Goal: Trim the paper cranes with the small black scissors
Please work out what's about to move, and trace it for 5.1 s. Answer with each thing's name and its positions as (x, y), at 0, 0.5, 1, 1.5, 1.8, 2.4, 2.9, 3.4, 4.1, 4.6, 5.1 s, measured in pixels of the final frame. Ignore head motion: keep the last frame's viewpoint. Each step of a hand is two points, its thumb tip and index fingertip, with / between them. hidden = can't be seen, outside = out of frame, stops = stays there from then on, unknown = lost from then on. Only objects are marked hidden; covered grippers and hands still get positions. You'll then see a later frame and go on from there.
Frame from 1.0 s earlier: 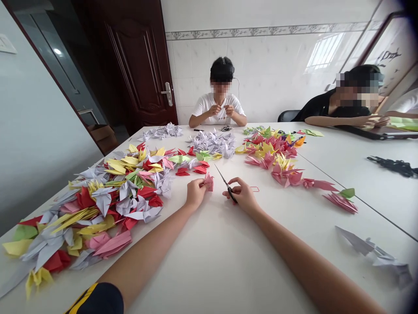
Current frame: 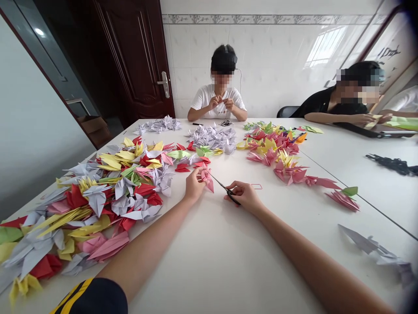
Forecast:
left hand: (207, 181)/(207, 169) (205, 182)/(207, 177) (205, 181)/(207, 173) (204, 178)/(206, 170) (204, 181)/(208, 171) (206, 180)/(206, 168) (207, 176)/(204, 166) (205, 178)/(210, 170) (204, 175)/(205, 166) (202, 174)/(203, 164) (204, 177)/(208, 168)

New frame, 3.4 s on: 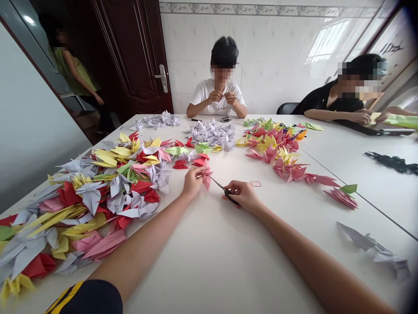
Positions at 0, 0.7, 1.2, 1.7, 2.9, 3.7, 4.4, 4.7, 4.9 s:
left hand: (204, 176)/(208, 168) (203, 172)/(204, 163) (201, 171)/(201, 161) (202, 175)/(206, 165) (205, 176)/(206, 163) stops

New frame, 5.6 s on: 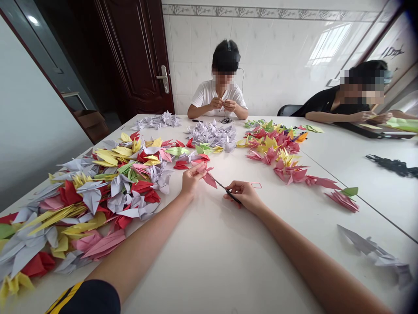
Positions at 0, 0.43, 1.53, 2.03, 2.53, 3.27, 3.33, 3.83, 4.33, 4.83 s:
left hand: (208, 169)/(205, 162) (206, 174)/(204, 163) (205, 174)/(204, 163) (203, 177)/(204, 163) (202, 177)/(203, 163) (204, 174)/(204, 162) (203, 173)/(204, 162) (206, 178)/(205, 162) stops

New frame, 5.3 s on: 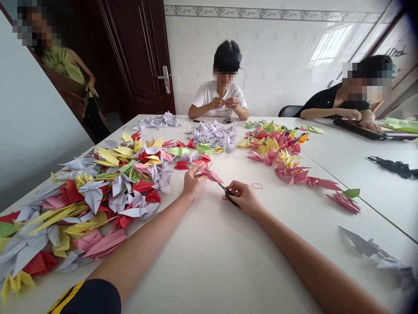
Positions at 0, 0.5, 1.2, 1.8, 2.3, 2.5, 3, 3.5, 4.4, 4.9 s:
small black scissors: (226, 190) (226, 191) (227, 189) (226, 192) (232, 181) (230, 182) (225, 187) (240, 175) (233, 178) (232, 180)
pink paper crane: (209, 174) (208, 174) (207, 173) (206, 173) (202, 164) (199, 164) (193, 166) (229, 146) hidden hidden
left hand: (208, 176)/(206, 162) (208, 175)/(205, 162) (206, 175)/(204, 162) (202, 179)/(208, 162) (205, 179)/(204, 162) (207, 170)/(204, 169) (200, 166)/(188, 159) (198, 164)/(191, 160) (201, 179)/(200, 176) (56, 187)/(54, 188)
right hand: (222, 197)/(226, 192) (221, 197)/(226, 193) (223, 196)/(227, 191) (222, 197)/(227, 195) (231, 188)/(233, 185) (229, 188)/(229, 185) (225, 194)/(224, 190) (240, 178)/(240, 178) (233, 184)/(236, 180) (231, 186)/(234, 183)

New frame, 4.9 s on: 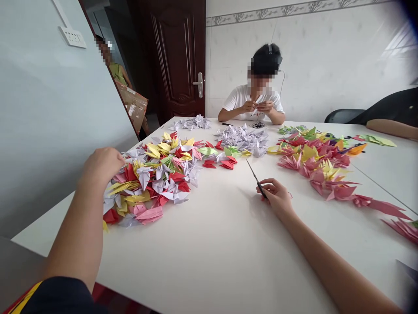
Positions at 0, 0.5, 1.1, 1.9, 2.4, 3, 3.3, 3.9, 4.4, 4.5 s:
pink paper crane: hidden hidden (160, 153) (238, 187) (243, 190) (231, 174) stops
left hand: (125, 165)/(124, 165) (127, 173)/(126, 170) (159, 151)/(160, 140) (239, 185)/(243, 185) (246, 194)/(245, 195) (231, 179)/(233, 175) (229, 177)/(234, 170) (231, 174)/(233, 167) (234, 177)/(235, 166) (233, 177)/(234, 164)

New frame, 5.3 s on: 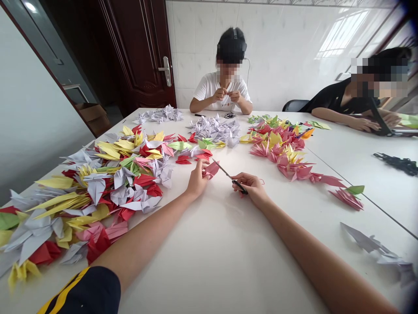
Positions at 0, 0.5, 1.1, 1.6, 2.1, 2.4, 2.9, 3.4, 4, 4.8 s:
pink paper crane: (212, 170) (212, 173) (209, 170) (207, 170) (207, 169) (203, 168) (202, 163) (205, 164) (206, 163) (209, 164)
left hand: (209, 176)/(210, 165) (213, 174)/(212, 173) (214, 170)/(210, 170) (211, 170)/(207, 172) (207, 167)/(207, 171) (208, 167)/(204, 169) (203, 168)/(200, 162) (205, 173)/(206, 165) (202, 174)/(211, 162) (206, 172)/(214, 164)

